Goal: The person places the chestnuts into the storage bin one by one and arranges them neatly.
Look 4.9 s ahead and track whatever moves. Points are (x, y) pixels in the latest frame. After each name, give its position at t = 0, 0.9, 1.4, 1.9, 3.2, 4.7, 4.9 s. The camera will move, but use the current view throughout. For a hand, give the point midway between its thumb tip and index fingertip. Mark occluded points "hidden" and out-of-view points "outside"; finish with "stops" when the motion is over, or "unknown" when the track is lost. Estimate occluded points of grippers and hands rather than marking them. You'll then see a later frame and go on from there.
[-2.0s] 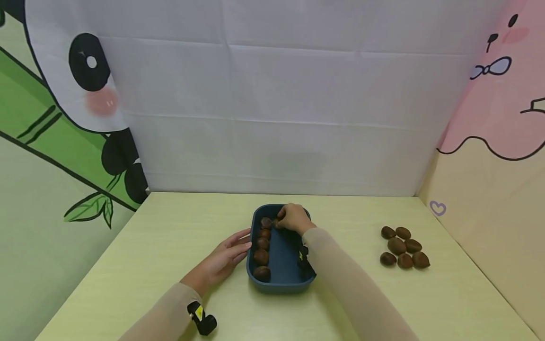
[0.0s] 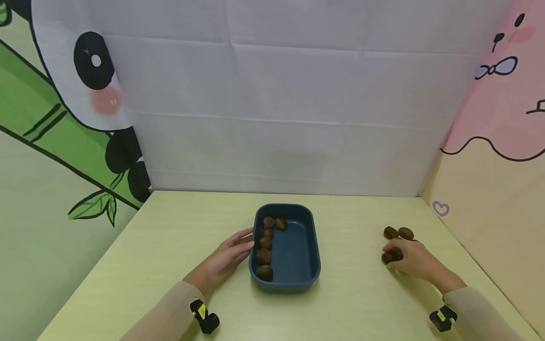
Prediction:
brown chestnut: (389, 257) (351, 232) (306, 221) (283, 230) stops
right hand: (376, 258) (339, 233) (294, 223) (271, 230) (278, 227) (391, 254) (394, 259)

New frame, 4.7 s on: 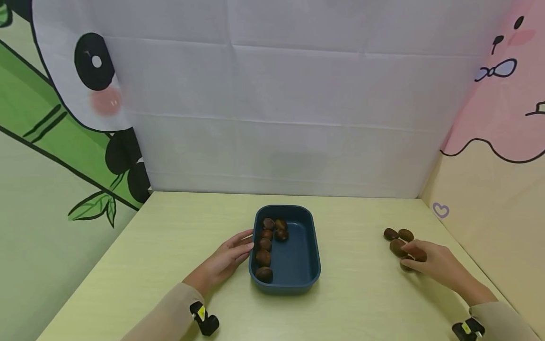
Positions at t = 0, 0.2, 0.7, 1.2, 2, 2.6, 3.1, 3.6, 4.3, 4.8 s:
brown chestnut: (406, 264) (407, 263) (405, 265) (399, 262) (338, 235) (289, 242) (282, 244) (280, 245) stops
right hand: (391, 256) (394, 260) (392, 266) (385, 261) (327, 237) (279, 243) (271, 245) (271, 246) (284, 237) (332, 229)

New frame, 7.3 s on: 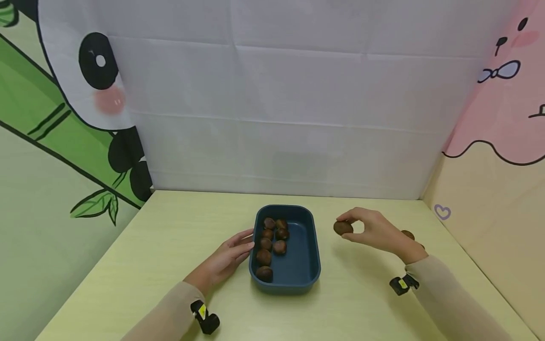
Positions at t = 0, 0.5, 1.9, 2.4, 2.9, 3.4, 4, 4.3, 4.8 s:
brown chestnut: (343, 227) (304, 238) (279, 257) stops
brown chestnut: (391, 235) (391, 235) (391, 235) (391, 235) (390, 235) (390, 235) (390, 235) (386, 233) (361, 226)
right hand: (333, 229) (292, 240) (272, 255) (306, 229) (354, 223) (375, 230) (378, 233) (373, 231) (349, 224)

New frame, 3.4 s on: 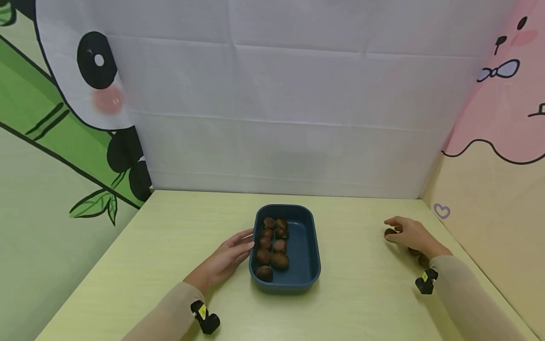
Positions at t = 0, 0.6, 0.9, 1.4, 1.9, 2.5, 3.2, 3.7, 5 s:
brown chestnut: (390, 234) (390, 235) (386, 232) (361, 225) (325, 229) (288, 266) (280, 274) stops
right hand: (375, 229) (378, 233) (372, 230) (349, 224) (314, 230) (278, 268) (271, 277) (272, 274) (370, 216)

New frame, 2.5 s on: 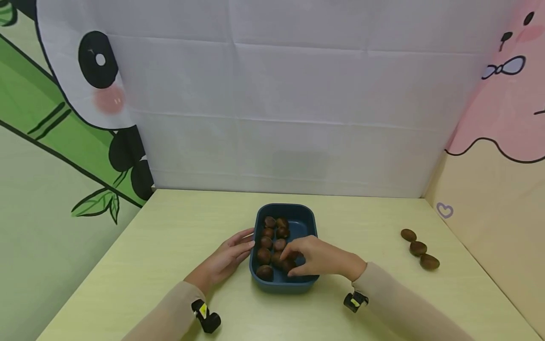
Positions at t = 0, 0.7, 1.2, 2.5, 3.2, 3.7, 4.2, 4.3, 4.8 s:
brown chestnut: (289, 265) (281, 273) stops
brown chestnut: (409, 234) (409, 234) (409, 234) (409, 234) (407, 234) (403, 229) (379, 216) (372, 214) (333, 220)
right hand: (278, 267) (271, 276) (272, 274) (371, 216) (396, 230) (392, 226) (366, 215) (360, 213) (322, 219)

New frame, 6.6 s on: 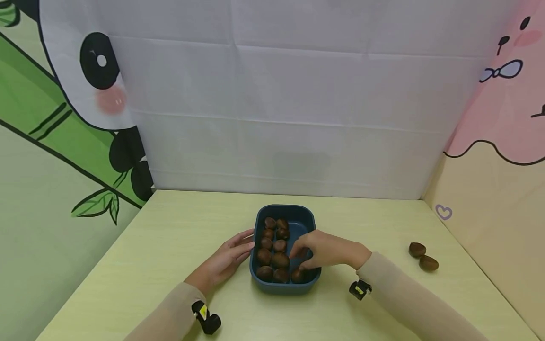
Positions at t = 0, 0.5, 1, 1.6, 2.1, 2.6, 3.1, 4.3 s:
brown chestnut: (417, 249) (417, 249) (417, 249) (418, 248) (404, 240) (370, 226) (329, 229) (298, 258)
right hand: (289, 263) (325, 237) (384, 238) (404, 246) (389, 238) (356, 227) (317, 230) (288, 259)

